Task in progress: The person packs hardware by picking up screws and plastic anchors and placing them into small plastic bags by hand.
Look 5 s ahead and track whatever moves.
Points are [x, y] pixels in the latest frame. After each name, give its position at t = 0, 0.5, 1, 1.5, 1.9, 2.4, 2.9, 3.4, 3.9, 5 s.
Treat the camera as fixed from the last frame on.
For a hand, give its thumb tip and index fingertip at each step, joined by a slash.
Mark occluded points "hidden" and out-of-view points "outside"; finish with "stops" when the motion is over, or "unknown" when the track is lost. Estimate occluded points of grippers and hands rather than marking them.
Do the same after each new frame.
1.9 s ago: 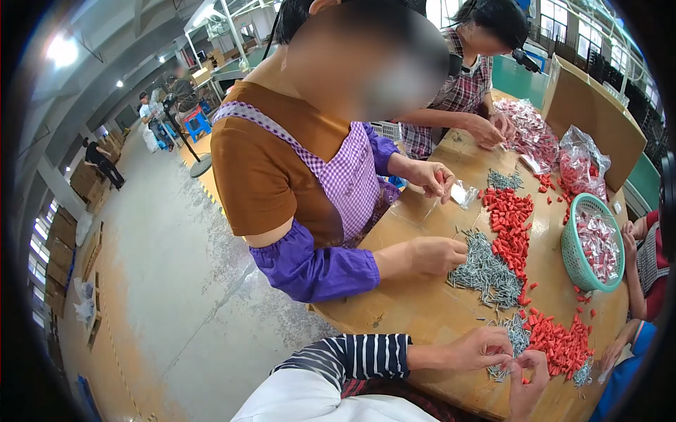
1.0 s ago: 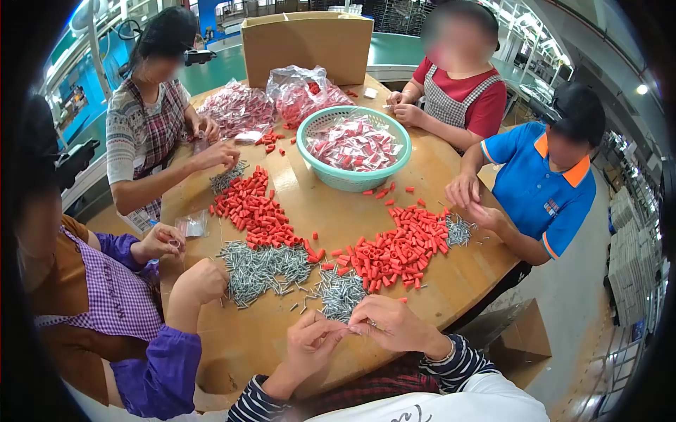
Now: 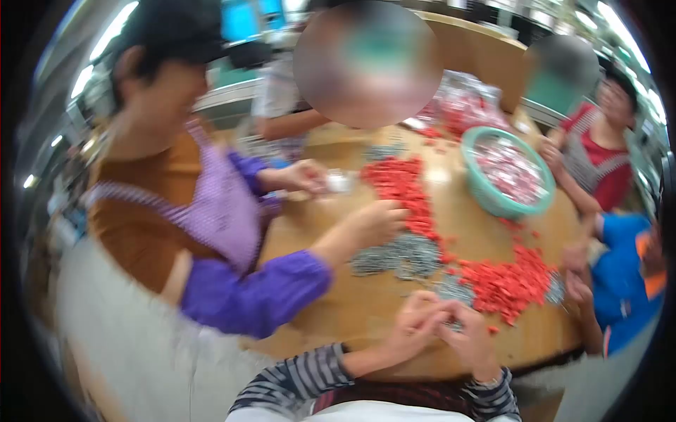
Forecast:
left hand: [442, 319]/[452, 303] [446, 317]/[454, 305] [446, 314]/[448, 312] [450, 318]/[447, 320] [450, 323]/[447, 323] [444, 317]/[448, 313] [446, 322]/[444, 319] [442, 329]/[439, 326] [443, 326]/[446, 319] [440, 327]/[437, 324]
right hand: [431, 325]/[436, 312] [441, 317]/[443, 313] [458, 310]/[461, 314] [454, 322]/[462, 319] [460, 316]/[462, 320] [459, 319]/[457, 313] [461, 321]/[462, 315] [451, 331]/[454, 324] [453, 327]/[457, 323] [452, 333]/[450, 324]

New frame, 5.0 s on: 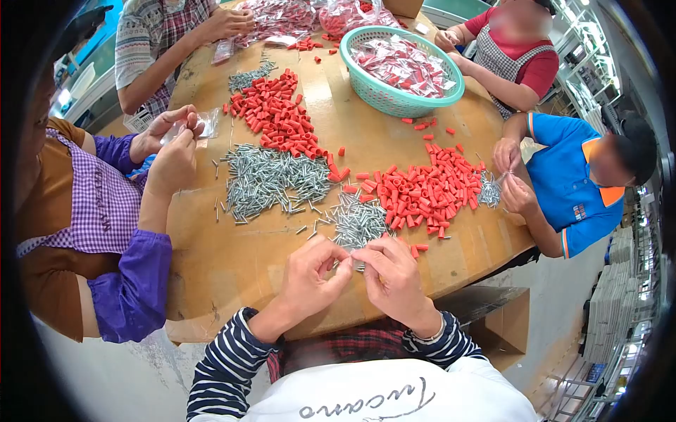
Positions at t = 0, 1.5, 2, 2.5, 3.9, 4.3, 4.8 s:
small clear plastic bag: [354, 261] [368, 265] [363, 273] [364, 272] [339, 250] [339, 246] [349, 249]
left hand: [348, 262]/[344, 260] [367, 283]/[370, 248] [368, 279]/[364, 257] [371, 284]/[367, 262] [347, 250]/[343, 231] [347, 254]/[342, 234] [353, 256]/[347, 238]
right hand: [367, 266]/[358, 257] [370, 278]/[373, 273] [371, 275]/[375, 273] [366, 284]/[368, 272] [373, 246]/[385, 231] [377, 241]/[388, 234] [372, 243]/[381, 234]

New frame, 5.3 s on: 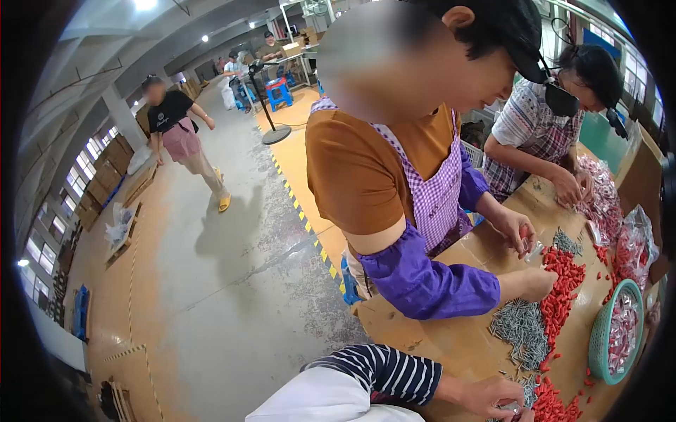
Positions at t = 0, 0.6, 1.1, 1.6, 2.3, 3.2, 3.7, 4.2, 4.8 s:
right hand: [510, 411]/[520, 410] [525, 412]/[528, 410] [514, 420]/[519, 415] [517, 415]/[520, 414] [508, 418]/[516, 409] outside outside outside/[518, 419] [520, 420]/[530, 409]

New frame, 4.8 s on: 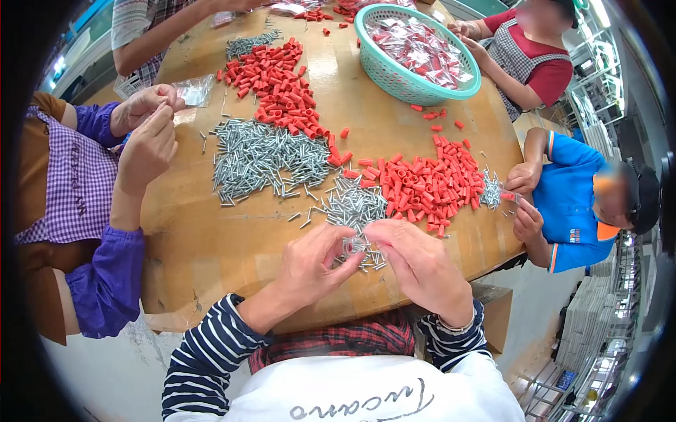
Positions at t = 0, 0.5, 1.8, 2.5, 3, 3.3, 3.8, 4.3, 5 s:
small clear plastic bag: [354, 246] [355, 252] [336, 244] [340, 245] [359, 257] [364, 266] [368, 268] [379, 270] [374, 258]
silver screw: [362, 234] [353, 246] hidden hidden hidden hidden hidden hidden hidden
left hand: [359, 255]/[352, 233] [359, 259]/[355, 234] [336, 246]/[334, 222] [327, 239]/[329, 225] [346, 262]/[355, 244] [352, 268]/[359, 261] [355, 265]/[358, 265] [365, 269]/[369, 269] [364, 273]/[373, 261]
right hand: [379, 249]/[370, 230] [376, 257]/[362, 244] [374, 259]/[378, 250] [386, 258]/[384, 250] [384, 269]/[384, 262] [381, 274]/[380, 271] [383, 272]/[386, 261] [392, 270]/[398, 262] [387, 264]/[392, 258]

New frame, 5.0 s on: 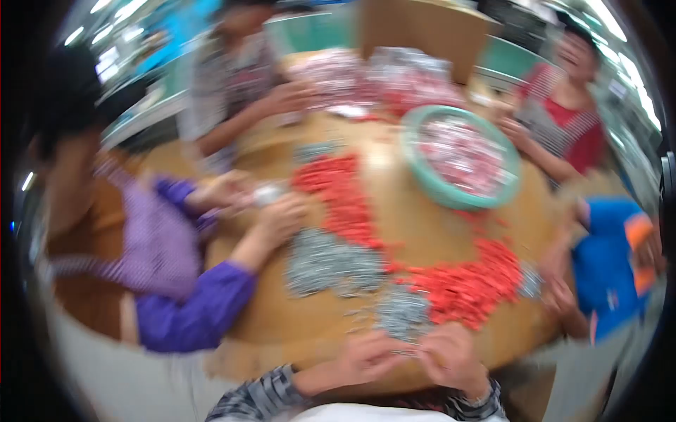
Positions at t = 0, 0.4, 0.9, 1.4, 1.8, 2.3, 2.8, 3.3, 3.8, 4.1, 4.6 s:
small clear plastic bag: [409, 349] [396, 351] [391, 346] [555, 364] [412, 312] [379, 335] [386, 347] [397, 350] [395, 340] stops
left hand: [399, 360]/[407, 351] [391, 350]/[390, 347] [383, 349]/[387, 340] [379, 335]/[386, 330] [358, 322]/[371, 311] [372, 331]/[382, 320] [376, 333]/[386, 328] [387, 345]/[392, 338] [387, 344]/[387, 337] [389, 345]/[384, 341] [391, 347]/[390, 340]
right hand: [418, 354]/[422, 350] [397, 346]/[400, 344] [393, 350]/[394, 341] [529, 349]/[558, 351] [411, 318]/[417, 307] [368, 346]/[375, 334] [391, 340]/[396, 335] [403, 347]/[406, 341] [402, 336]/[405, 325] [402, 343]/[403, 336] [400, 344]/[403, 340]

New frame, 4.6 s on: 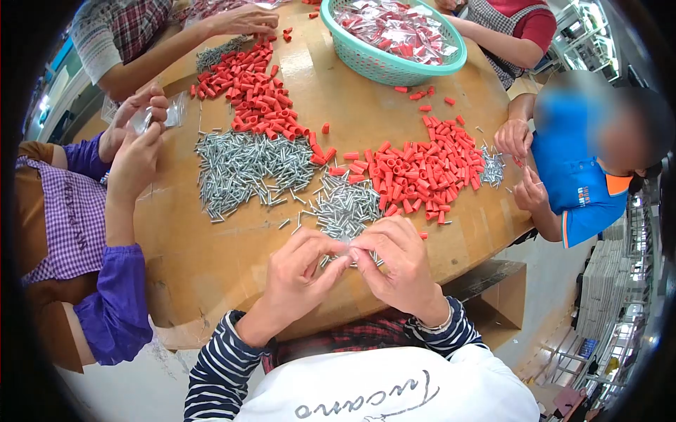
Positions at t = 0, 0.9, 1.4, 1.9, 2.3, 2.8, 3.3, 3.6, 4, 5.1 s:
small clear plastic bag: [350, 252] [335, 260] [339, 253] [343, 255] [343, 260] [338, 264] [345, 268] [348, 259] [359, 263] [352, 290]
left hand: [343, 260]/[340, 251] [328, 251]/[326, 241] [327, 247]/[334, 243] [336, 253]/[339, 249] [340, 254]/[339, 249] [335, 262]/[335, 261] [346, 269]/[340, 268] [334, 250]/[332, 249] [322, 244]/[316, 248] [357, 303]/[362, 275]
right hand: [354, 255]/[357, 248] [350, 267]/[353, 257] [342, 267]/[353, 247] [347, 262]/[354, 246] [350, 256]/[354, 246] [348, 270]/[345, 255] [354, 277]/[346, 257] [359, 280]/[356, 262] [369, 277]/[371, 260] [351, 320]/[361, 295]

